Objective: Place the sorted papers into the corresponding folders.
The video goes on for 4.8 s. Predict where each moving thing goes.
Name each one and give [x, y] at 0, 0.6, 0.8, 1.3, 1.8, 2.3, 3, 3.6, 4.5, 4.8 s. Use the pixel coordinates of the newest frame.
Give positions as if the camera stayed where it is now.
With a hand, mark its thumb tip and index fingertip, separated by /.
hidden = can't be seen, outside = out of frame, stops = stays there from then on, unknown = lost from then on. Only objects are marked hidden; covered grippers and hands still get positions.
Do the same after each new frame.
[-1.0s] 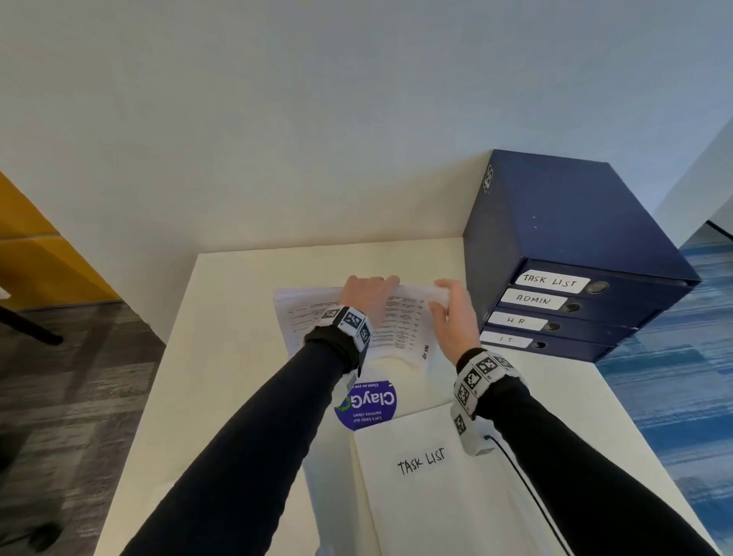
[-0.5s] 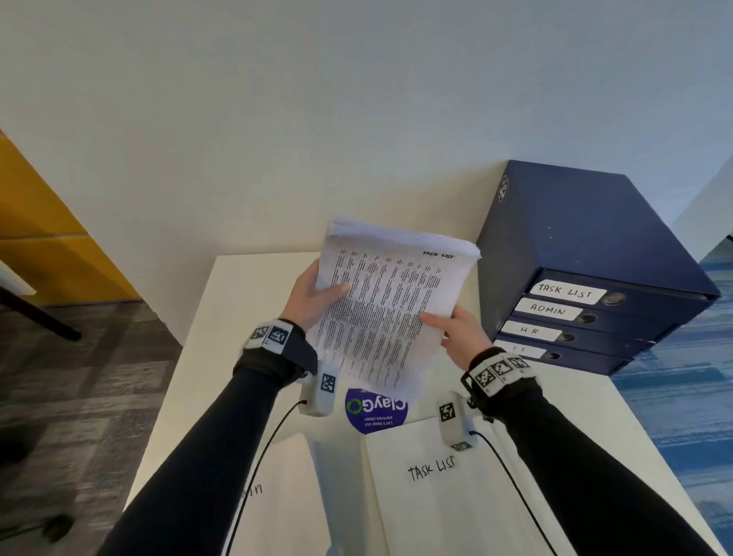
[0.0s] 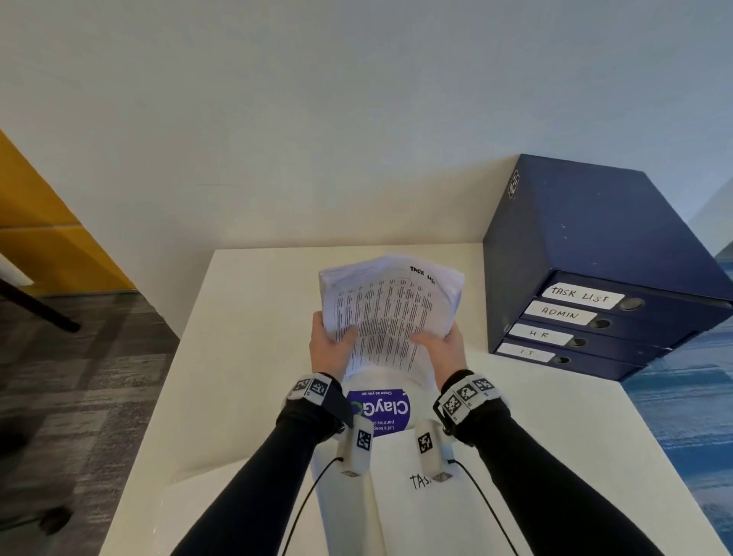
stack of printed task list papers: [388, 315] [391, 321] [421, 363] [544, 490] [621, 536] [655, 491] [540, 532] hidden hidden hidden
white folder labeled TASK LIST: [441, 514] [441, 514] [441, 514] [441, 514] [441, 514] outside outside outside outside outside
left hand: [353, 326]/[342, 311] [357, 346]/[348, 322] [385, 386]/[374, 362] [457, 494]/[431, 467] [532, 495]/[465, 442] [510, 484]/[474, 465] [407, 499]/[380, 487] [385, 529]/[364, 499] [379, 514]/[374, 503] [412, 526]/[391, 498]
right hand: [410, 339]/[422, 320] [431, 356]/[435, 333] [465, 406]/[466, 384] [601, 549]/[600, 529] outside outside/[704, 542] outside/[522, 552] outside/[514, 528] [528, 553]/[505, 523] [531, 526]/[525, 528]

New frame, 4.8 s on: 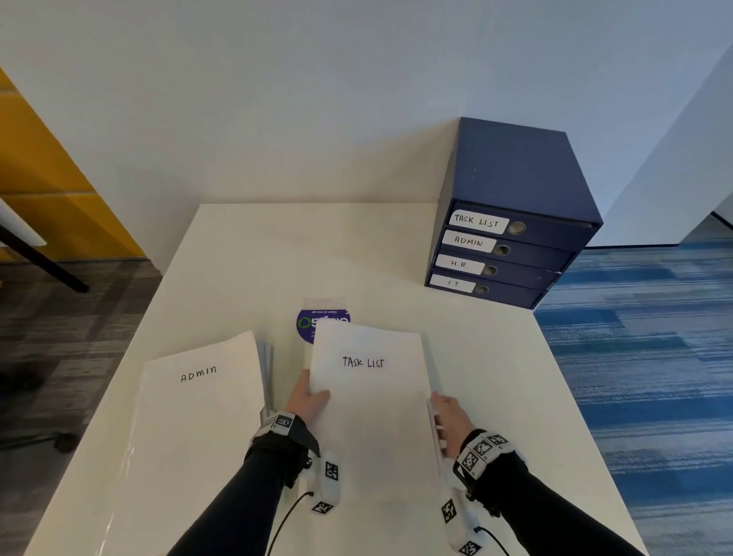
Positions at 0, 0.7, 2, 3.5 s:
white folder labeled TASK LIST: [371, 407] [417, 311] [488, 290] [525, 229]
blue drawer labeled TASK LIST: [520, 228] [520, 228] [520, 228] [513, 263]
left hand: [333, 392]/[323, 379] [366, 333]/[366, 314] [416, 300]/[420, 281] [479, 254]/[482, 183]
right hand: [427, 397]/[425, 403] [467, 328]/[471, 319] [553, 321]/[533, 329] [555, 276]/[582, 201]

